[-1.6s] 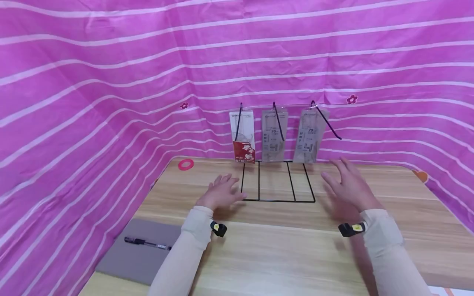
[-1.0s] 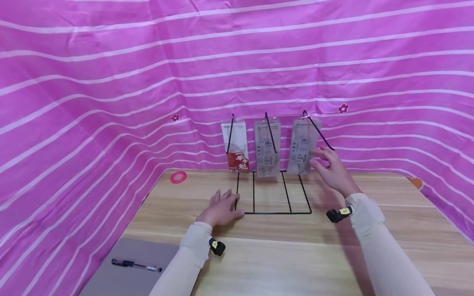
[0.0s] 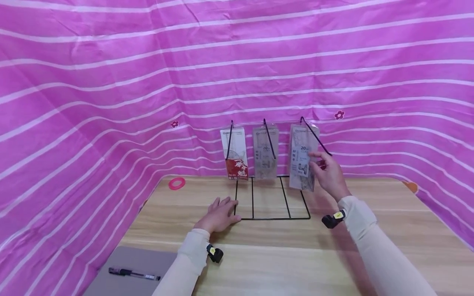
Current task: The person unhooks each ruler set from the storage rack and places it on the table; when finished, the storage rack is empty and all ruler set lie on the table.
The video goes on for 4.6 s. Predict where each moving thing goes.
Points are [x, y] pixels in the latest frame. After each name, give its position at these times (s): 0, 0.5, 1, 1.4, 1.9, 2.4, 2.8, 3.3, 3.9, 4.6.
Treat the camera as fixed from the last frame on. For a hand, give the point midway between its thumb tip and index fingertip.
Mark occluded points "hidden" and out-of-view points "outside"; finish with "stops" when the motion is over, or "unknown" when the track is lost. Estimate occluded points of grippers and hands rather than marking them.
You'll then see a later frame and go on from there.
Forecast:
lavender ruler set in clear sleeve: [303, 158] [316, 175] [332, 206] [354, 216] [378, 211] [386, 205] [385, 203] [384, 201] [383, 202] [380, 203]
right hand: [310, 159] [324, 169] [344, 200] [366, 207] [386, 198] [392, 196] [391, 200] [390, 196] [356, 188] [315, 169]

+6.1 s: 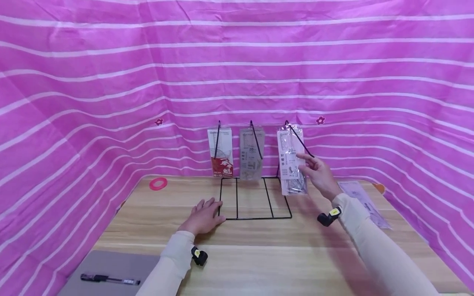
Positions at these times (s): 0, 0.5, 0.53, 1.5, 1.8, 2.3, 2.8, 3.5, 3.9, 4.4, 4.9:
pink ruler set in clear sleeve: [293, 161] [303, 177] [304, 178] [347, 210] [356, 213] [339, 204] [333, 200] [329, 200] stops
right hand: [296, 161] [307, 175] [309, 176] [345, 203] [350, 203] [334, 198] [335, 198] [327, 194] [313, 195] [279, 179] [259, 164]

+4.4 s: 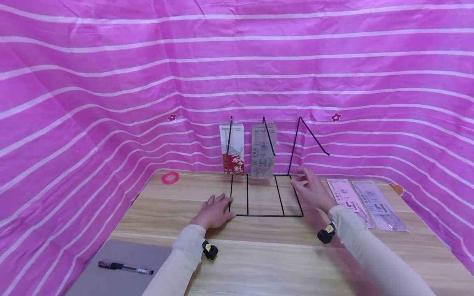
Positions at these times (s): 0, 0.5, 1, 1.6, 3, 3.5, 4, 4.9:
gray-blue ruler set in clear sleeve: [263, 151] [263, 151] [263, 157] [271, 162] [297, 202] [319, 214] [325, 202] [319, 199]
right hand: [291, 177] [271, 162] [268, 159] [277, 161] [304, 192] [320, 201] [325, 193] [322, 196]

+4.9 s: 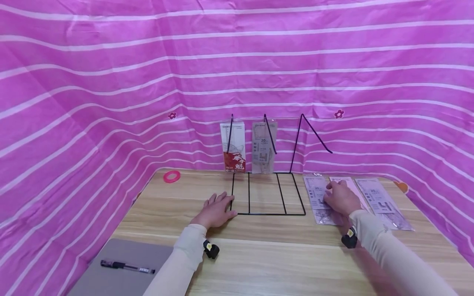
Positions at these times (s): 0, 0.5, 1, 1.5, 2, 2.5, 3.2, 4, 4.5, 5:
gray ruler set in clear sleeve: [264, 147] [264, 147] [264, 147] [263, 148] [266, 155] [271, 166] [278, 194] [309, 225] [346, 256] [347, 269]
right hand: [325, 195] [312, 189] [283, 169] [268, 155] [274, 155] [279, 164] [288, 192] [316, 218] [349, 245] [348, 262]

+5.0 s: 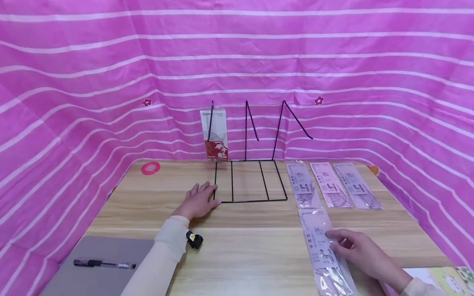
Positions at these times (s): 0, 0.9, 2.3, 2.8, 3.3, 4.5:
red and white ruler set: [215, 135] [215, 135] [215, 135] [215, 135] [217, 137] [218, 144]
left hand: [215, 194] [215, 194] [215, 194] [209, 158] [209, 145] [214, 144]
right hand: [327, 243] [292, 199] [277, 193] stops

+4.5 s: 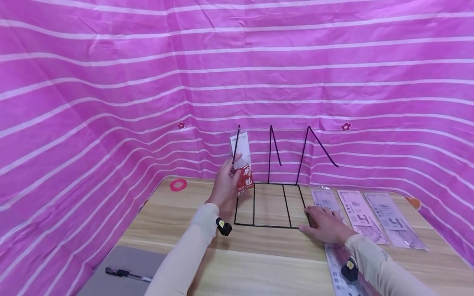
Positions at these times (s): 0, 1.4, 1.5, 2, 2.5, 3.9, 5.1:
red and white ruler set: [242, 163] [236, 199] [236, 200] [273, 252] [297, 278] [293, 279] [293, 279]
left hand: [238, 163] [227, 197] [227, 199] [266, 238] [292, 267] [258, 217] [237, 165]

